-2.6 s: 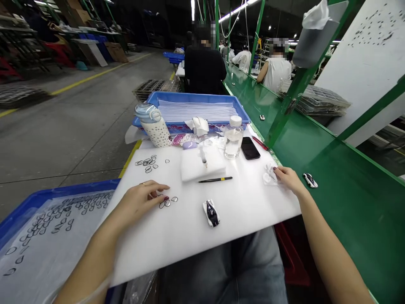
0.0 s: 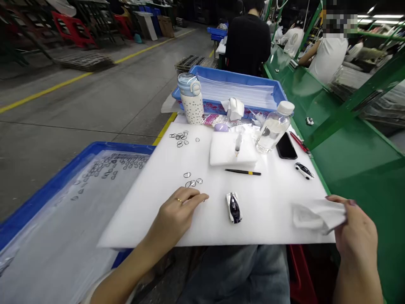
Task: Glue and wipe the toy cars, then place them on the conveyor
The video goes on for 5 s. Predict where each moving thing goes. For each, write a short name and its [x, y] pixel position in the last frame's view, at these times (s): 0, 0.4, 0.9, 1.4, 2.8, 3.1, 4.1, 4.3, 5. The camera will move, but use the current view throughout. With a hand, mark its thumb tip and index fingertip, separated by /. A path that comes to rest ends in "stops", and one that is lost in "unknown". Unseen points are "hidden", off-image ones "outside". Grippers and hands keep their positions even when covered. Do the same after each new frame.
white wiping cloth: [318, 215] [314, 139] [315, 115] [340, 116] [241, 222] [256, 206] [250, 209] stops
clear bottle with white cap: [274, 128] [274, 128] [288, 126] [306, 122] [277, 132] stops
left hand: [192, 198]/[207, 196] [200, 207]/[214, 208] [203, 203]/[211, 209] [231, 222]/[233, 220] [227, 217]/[227, 211] [233, 212]/[236, 208] [231, 210]/[232, 197] [231, 210]/[232, 198] [238, 219]/[237, 198]
right hand: [342, 198]/[337, 207] [317, 106]/[313, 115] [311, 109]/[318, 104] [339, 108]/[335, 109] [246, 223]/[238, 223] [248, 205]/[247, 203] [243, 207]/[241, 207] [243, 207]/[241, 208] [241, 210]/[241, 207]

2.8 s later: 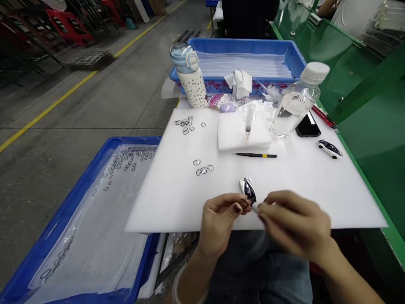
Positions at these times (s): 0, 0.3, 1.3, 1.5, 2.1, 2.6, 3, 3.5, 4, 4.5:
white and black toy car: [248, 191] [249, 192] [249, 191] [250, 191] [249, 191] [248, 193] [243, 197] [398, 199] outside outside
white and black toy car: [358, 119] [358, 119] [358, 119] [358, 119] [358, 119] [358, 119] [358, 119] [358, 119] [358, 119] [390, 159]
white wiping cloth: [258, 208] [272, 190] [266, 193] [266, 194] [266, 195] [267, 201] [282, 162] [284, 175] stops
left hand: [242, 205]/[242, 198] [248, 198]/[251, 193] [246, 195]/[245, 182] [246, 195]/[246, 183] [253, 204]/[251, 183] [251, 202]/[250, 183] [257, 204]/[247, 178] [243, 196]/[243, 187] unknown
right hand: [264, 210]/[254, 209] [264, 190]/[262, 188] [259, 192]/[256, 192] [258, 192]/[256, 193] [256, 194]/[257, 192] [264, 202]/[255, 199] [274, 171]/[270, 160] [370, 204]/[378, 188] [368, 144]/[373, 137] [380, 167]/[380, 160]

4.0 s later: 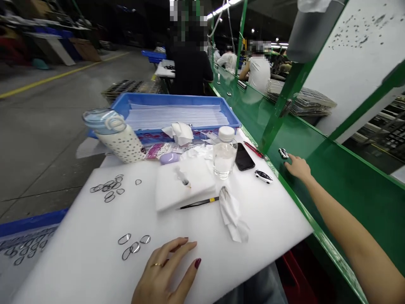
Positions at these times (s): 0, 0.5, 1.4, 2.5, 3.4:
white and black toy car: [320, 234] [348, 261] hidden hidden hidden
white and black toy car: [283, 154] [296, 176] [187, 293] [193, 270] [202, 270]
glue syringe: [182, 176] [182, 176] [196, 165] [227, 237] [190, 167]
right hand: [288, 163]/[289, 157] [299, 178]/[298, 172] [184, 179]/[188, 185] [227, 232]/[224, 258] [180, 154]/[180, 175]

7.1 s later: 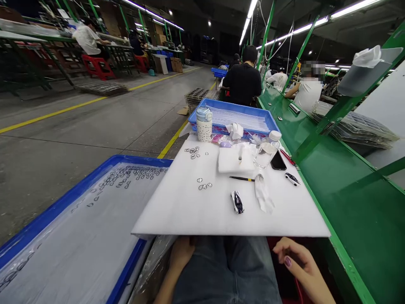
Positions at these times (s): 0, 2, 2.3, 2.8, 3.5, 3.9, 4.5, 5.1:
white wiping cloth: [263, 193] [255, 206] [255, 224] [242, 217] [251, 219] [252, 221] [249, 220] [283, 137]
left hand: [195, 237]/[194, 233] [234, 216]/[234, 198] [252, 207]/[249, 222] [249, 197]/[236, 212] [256, 204]/[249, 217] [256, 204]/[250, 217] [254, 199]/[248, 214] [211, 214]/[211, 227]
right hand: [283, 254]/[275, 251] [265, 200]/[270, 204] [270, 224]/[275, 221] [269, 186]/[264, 190] [273, 189]/[261, 199] [259, 206]/[262, 225] [264, 199]/[260, 214] [281, 129]/[279, 130]

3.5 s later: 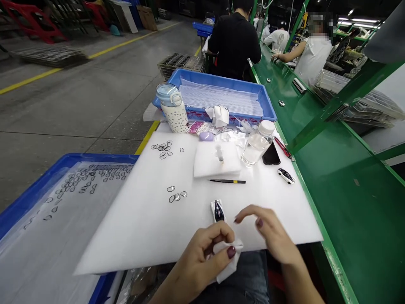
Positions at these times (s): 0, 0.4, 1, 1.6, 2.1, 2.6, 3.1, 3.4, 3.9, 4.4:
white wiping cloth: [228, 258] [231, 255] [226, 257] [278, 133] [291, 133] [303, 134] [279, 131] [221, 218] [228, 259] [238, 234]
clear bottle with white cap: [258, 143] [258, 143] [258, 143] [258, 143] [268, 137] [282, 130] [255, 142] stops
small black-rimmed clear window piece: hidden hidden hidden hidden hidden hidden [161, 207] [207, 213] [219, 236] [210, 220]
left hand: [234, 246]/[226, 252] [235, 241]/[229, 250] [231, 235]/[226, 246] [177, 250]/[181, 259] [43, 286]/[58, 283] [171, 198]/[178, 193] [156, 208]/[166, 203] [204, 215]/[209, 209] [220, 234]/[224, 229] [209, 219]/[211, 216]
right hand: [260, 212]/[245, 220] [240, 238]/[246, 255] [248, 224]/[243, 241] [276, 121]/[273, 120] unknown

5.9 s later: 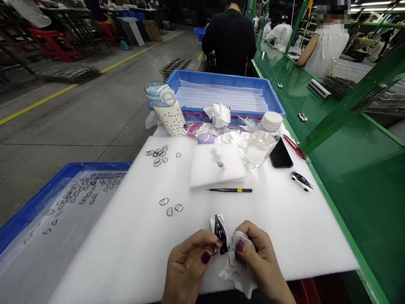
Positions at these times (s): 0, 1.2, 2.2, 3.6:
white wiping cloth: [238, 263] [240, 266] [240, 267] [239, 234]
left hand: [211, 248]/[214, 242] [209, 247]/[214, 241] [202, 246]/[209, 239] [220, 245]/[224, 235]
right hand: [235, 241]/[233, 250] [229, 247]/[235, 252] [229, 247]/[234, 252] [232, 232]/[230, 232]

